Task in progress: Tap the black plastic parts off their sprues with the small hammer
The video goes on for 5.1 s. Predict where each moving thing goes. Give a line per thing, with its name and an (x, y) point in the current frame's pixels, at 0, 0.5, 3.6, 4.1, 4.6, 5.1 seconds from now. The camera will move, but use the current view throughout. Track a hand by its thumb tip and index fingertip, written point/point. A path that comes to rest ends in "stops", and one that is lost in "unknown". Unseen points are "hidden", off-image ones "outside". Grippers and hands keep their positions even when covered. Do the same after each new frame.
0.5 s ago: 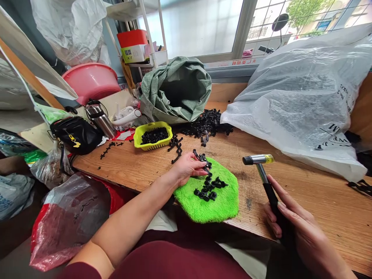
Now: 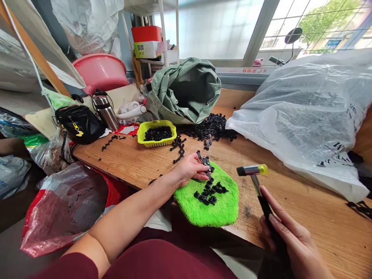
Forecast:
small hammer with yellow and black tips: (254, 198) (236, 193) (291, 214) (290, 213) (290, 212) hidden
left hand: (210, 167)/(202, 162) (211, 168)/(202, 162) (161, 174)/(163, 175) (196, 187)/(197, 191) (195, 183)/(199, 169) (189, 193)/(192, 195)

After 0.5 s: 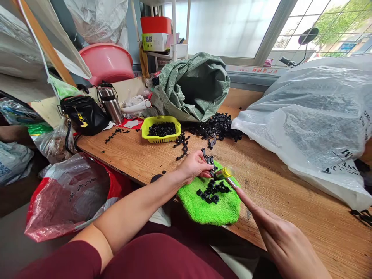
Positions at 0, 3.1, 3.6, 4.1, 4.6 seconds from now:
small hammer with yellow and black tips: (241, 194) (294, 218) (294, 217) (293, 217) hidden
left hand: (215, 167)/(207, 161) (166, 170)/(167, 171) (199, 185)/(200, 189) (199, 182)/(204, 168) (192, 191)/(194, 193)
right hand: (260, 215)/(244, 189) (300, 225)/(304, 193) (296, 222)/(301, 191) (299, 223)/(301, 191) unknown

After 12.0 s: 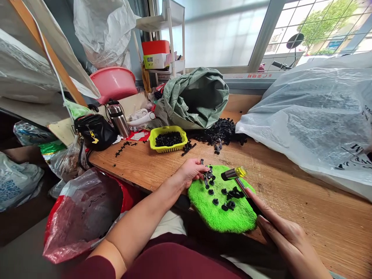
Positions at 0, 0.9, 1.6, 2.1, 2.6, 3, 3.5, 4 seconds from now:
small hammer with yellow and black tips: (251, 201) (250, 199) (248, 186) (272, 207) (267, 211) (257, 210) (254, 210) (240, 202)
black plastic zigzag sprue: (206, 174) (207, 175) (207, 174) (195, 188) (200, 194) (200, 194) (201, 193) (203, 191)
left hand: (209, 170)/(205, 168) (209, 170)/(204, 168) (211, 171)/(204, 167) (201, 182)/(199, 184) (202, 188)/(201, 195) (202, 188)/(204, 195) (201, 187)/(203, 195) (199, 186)/(196, 197)
right hand: (260, 213)/(247, 191) (261, 213)/(246, 188) (256, 207)/(239, 182) (283, 223)/(269, 193) (276, 225)/(260, 196) (270, 224)/(251, 197) (271, 229)/(252, 199) (267, 223)/(240, 194)

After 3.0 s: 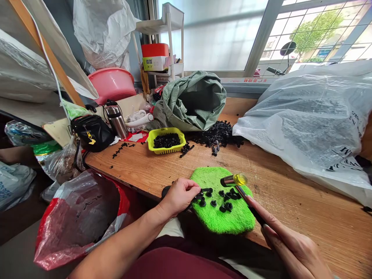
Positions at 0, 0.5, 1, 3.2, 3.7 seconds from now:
small hammer with yellow and black tips: (254, 211) (251, 211) (237, 203) hidden hidden
black plastic zigzag sprue: (198, 195) (199, 195) (201, 193) (205, 184) (207, 182)
left hand: (200, 189)/(202, 197) (200, 189)/(201, 197) (197, 188)/(194, 199) (215, 185)/(202, 178) (213, 186)/(203, 177)
right hand: (266, 225)/(248, 198) (267, 229)/(249, 200) (263, 224)/(238, 196) unknown

